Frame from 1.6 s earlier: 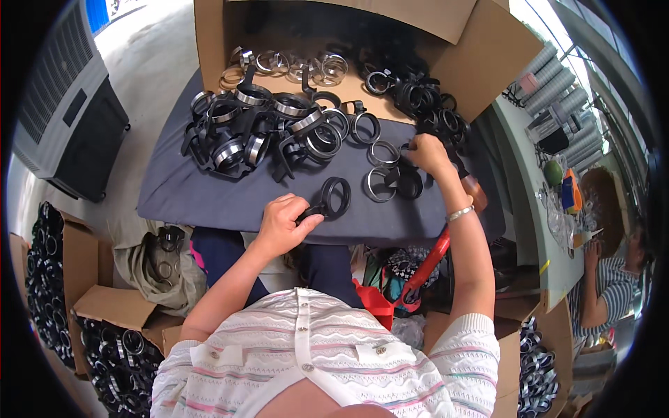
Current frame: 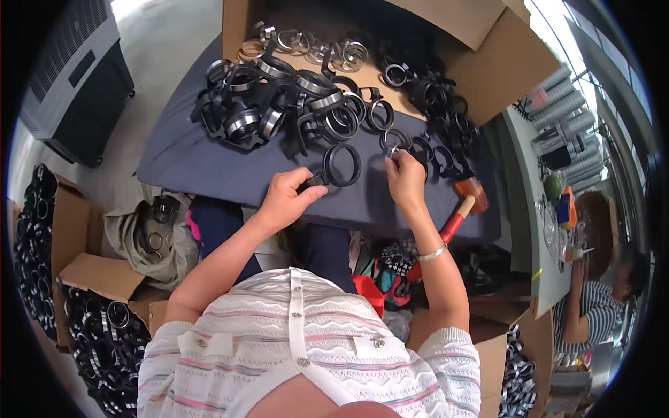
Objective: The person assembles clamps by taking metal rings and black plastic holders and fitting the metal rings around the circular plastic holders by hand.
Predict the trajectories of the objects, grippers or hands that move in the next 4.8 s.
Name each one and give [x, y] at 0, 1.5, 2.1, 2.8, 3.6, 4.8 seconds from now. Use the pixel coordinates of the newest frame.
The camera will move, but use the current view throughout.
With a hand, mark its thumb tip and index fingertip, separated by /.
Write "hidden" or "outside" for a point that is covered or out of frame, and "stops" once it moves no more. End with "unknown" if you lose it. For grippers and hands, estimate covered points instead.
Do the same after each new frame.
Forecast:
black plastic holder: [340, 165] [332, 145] [281, 171] [258, 194] [268, 187] [283, 193]
silver metal ring: [396, 155] [338, 179] [345, 171] [314, 177] [324, 175] [288, 189]
left hand: [326, 195]/[312, 192] [327, 177]/[310, 172] [259, 187]/[256, 191] [239, 215]/[238, 223] [249, 209]/[249, 217] [270, 217]/[269, 227]
right hand: [387, 159]/[393, 158] [377, 169]/[384, 171] [345, 189]/[350, 178] [327, 201]/[317, 163] [338, 199]/[327, 164] [294, 206]/[271, 171]

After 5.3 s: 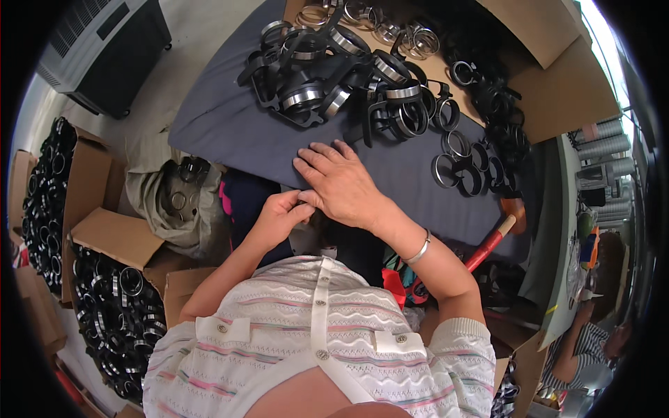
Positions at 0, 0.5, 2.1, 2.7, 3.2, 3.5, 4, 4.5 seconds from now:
black plastic holder: [327, 182] [321, 185] [424, 98] hidden hidden hidden hidden hidden
silver metal ring: [330, 179] [322, 182] [432, 101] hidden hidden hidden hidden hidden
silver metal ring: hidden hidden [445, 32] [404, 131] [436, 188] [431, 176] [392, 166] [403, 165]
silver metal ring: hidden hidden [452, 32] [420, 140] [462, 207] [459, 196] [461, 163] [409, 180]
silver metal ring: hidden hidden [459, 32] [426, 145] [465, 210] [465, 200] [475, 171] [443, 182]
left hand: [310, 209]/[314, 206] [308, 201]/[311, 204] [358, 163]/[353, 162] [405, 125]/[412, 136] [436, 209]/[432, 208] [424, 201]/[422, 201] [386, 192]/[389, 183] [407, 173]/[399, 181]
right hand: [305, 194]/[301, 160] [313, 193]/[307, 153] [447, 44]/[448, 46] [419, 174]/[420, 160] [440, 221]/[430, 210] [440, 204]/[438, 194] [450, 177]/[450, 170] [421, 192]/[423, 187]

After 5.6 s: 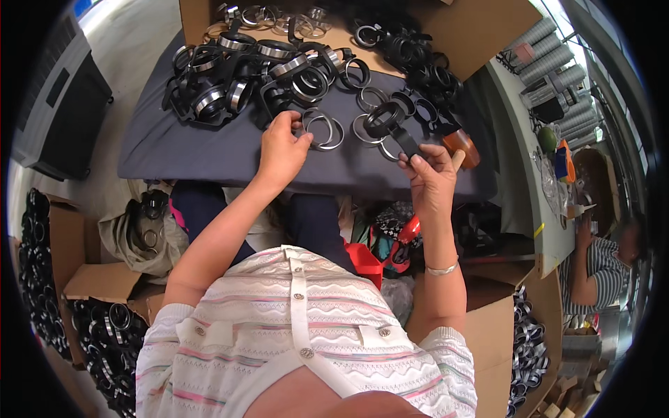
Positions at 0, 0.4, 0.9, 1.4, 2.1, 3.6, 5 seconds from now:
black plastic holder: [385, 119] [342, 126] [289, 154] [263, 167] [264, 166] hidden [352, 84]
silver metal ring: [393, 147] [393, 147] [396, 141] [408, 138] [255, 165] hidden [354, 86]
left hand: [309, 136]/[299, 119] [336, 168]/[342, 174] [274, 183]/[275, 190] [245, 188]/[249, 197] [250, 186]/[252, 196] [249, 187]/[252, 195] [261, 131]/[259, 131]
right hand: [415, 156]/[422, 148] [342, 189]/[351, 179] [382, 152]/[405, 130] [406, 151]/[416, 122] [285, 173]/[243, 154] [233, 171]/[228, 143] [412, 110]/[414, 105]

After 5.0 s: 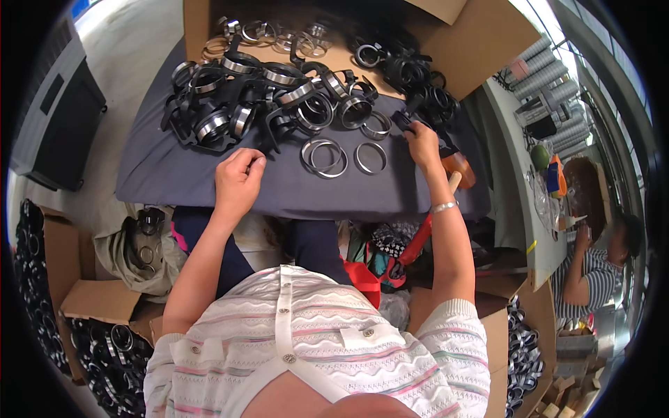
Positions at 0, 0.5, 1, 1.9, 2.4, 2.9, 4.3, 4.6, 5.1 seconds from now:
black plastic holder: [403, 121] [372, 147] [271, 170] [282, 187] [263, 196] [255, 194] hidden hidden [328, 79]
silver metal ring: [370, 158] [370, 158] [355, 159] [392, 175] [385, 180] [385, 171] hidden hidden [326, 76]
left hand: [262, 160]/[260, 160] [319, 187]/[314, 150] [256, 194]/[257, 207] [260, 210]/[258, 222] [242, 215]/[240, 228] [240, 215]/[240, 226] [251, 227]/[253, 233] [251, 223]/[254, 231] [276, 167]/[274, 163]
right hand: [406, 134]/[408, 130] [407, 137]/[391, 131] [348, 166]/[350, 150] [406, 170]/[400, 172] [381, 196]/[385, 163] [383, 186]/[385, 155] [237, 209]/[229, 180] [243, 221]/[233, 185] [322, 73]/[343, 56]

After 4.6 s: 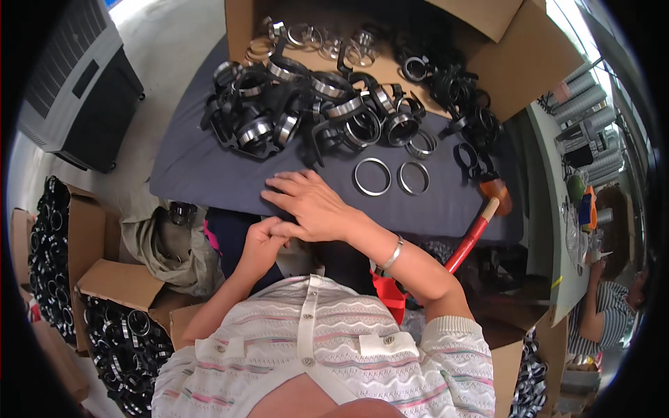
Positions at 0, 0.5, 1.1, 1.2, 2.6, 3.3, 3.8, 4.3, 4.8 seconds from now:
black plastic holder: [456, 125] [456, 125] [466, 122] [466, 125] [313, 195] stops
silver metal ring: hidden [375, 86] [383, 97] stops
silver metal ring: [372, 177] [372, 177] [372, 177] [372, 177] [357, 196] [357, 205] [361, 208] [364, 218] [367, 190]
left hand: [287, 228]/[289, 236] [318, 175]/[317, 171] [319, 180]/[317, 173] [320, 182]/[317, 172] [293, 227]/[295, 236] stops
right hand: [279, 227]/[272, 189] [371, 81]/[393, 65] [471, 126]/[473, 120] [472, 126]/[473, 121] [367, 201]/[353, 174] [358, 242]/[388, 142] [372, 215]/[359, 182] [362, 246]/[410, 164] [360, 206]/[378, 170]

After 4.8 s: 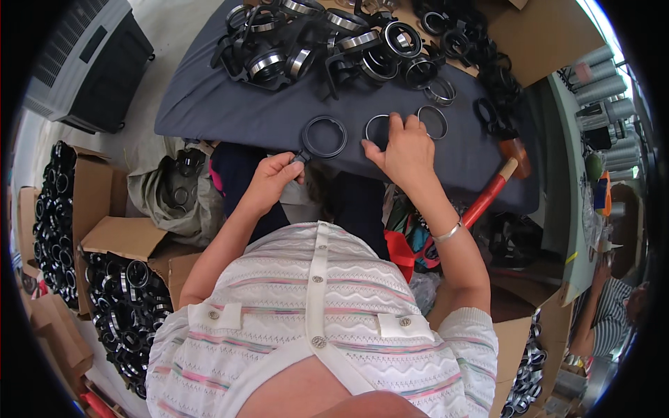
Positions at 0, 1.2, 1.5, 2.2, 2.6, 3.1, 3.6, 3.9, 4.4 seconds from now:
black plastic holder: [323, 137] [320, 139] [335, 105] [385, 2] [376, 10] stops
black plastic holder: [487, 114] [487, 114] [487, 114] [487, 114] [487, 114] [487, 114] [482, 108] [480, 106] [408, 101]
silver metal ring: [382, 133] [318, 133] [339, 97] [404, 2] [391, 6] [377, 10] stops
left hand: [299, 164]/[301, 177] [303, 170]/[305, 180] [303, 171]/[307, 177] [319, 106]/[318, 101] [319, 108]/[316, 106] [320, 108]/[319, 106] [320, 111]/[319, 109] [323, 106]/[322, 103] [390, 154]/[389, 148]
right hand: [374, 149]/[394, 114] [321, 159]/[308, 119] [284, 163]/[288, 117] [375, 6]/outside outside [459, 114]/[469, 106] [463, 110]/[468, 102] [476, 114]/[476, 118] [422, 120]/[418, 118]

